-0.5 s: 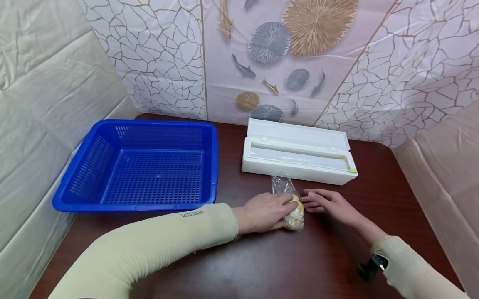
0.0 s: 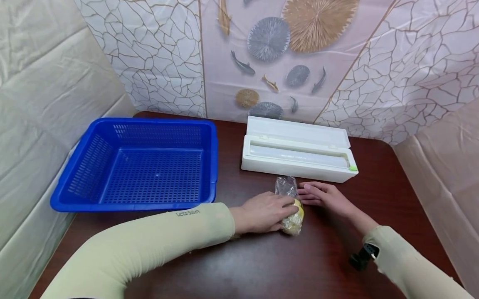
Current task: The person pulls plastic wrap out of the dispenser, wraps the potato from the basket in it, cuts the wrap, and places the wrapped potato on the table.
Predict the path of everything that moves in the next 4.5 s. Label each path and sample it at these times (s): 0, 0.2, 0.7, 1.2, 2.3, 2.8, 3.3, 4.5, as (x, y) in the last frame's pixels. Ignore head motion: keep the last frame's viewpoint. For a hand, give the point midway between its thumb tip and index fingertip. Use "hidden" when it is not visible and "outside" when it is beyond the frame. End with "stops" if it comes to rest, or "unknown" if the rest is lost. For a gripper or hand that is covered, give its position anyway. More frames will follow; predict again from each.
yellow potato in plastic wrap: (293, 216) (292, 219) (292, 220) (290, 217) (287, 216) (286, 217) (286, 218) (283, 208)
left hand: (293, 218) (293, 221) (293, 220) (293, 218) (288, 206) (288, 210) (287, 210) (281, 211)
right hand: (306, 185) (301, 185) (299, 185) (300, 185) (295, 212) (296, 217) (296, 218) (289, 207)

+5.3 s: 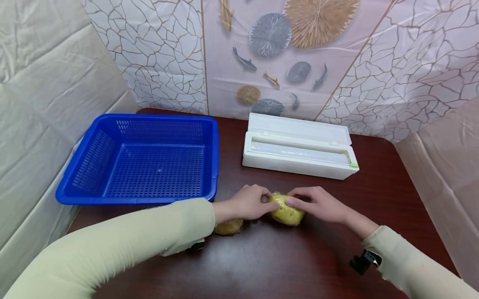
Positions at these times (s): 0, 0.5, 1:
yellow potato in plastic wrap: (287, 210) (280, 219) (272, 222)
left hand: (280, 202) (272, 200) (256, 185)
right hand: (290, 201) (282, 208) (277, 211)

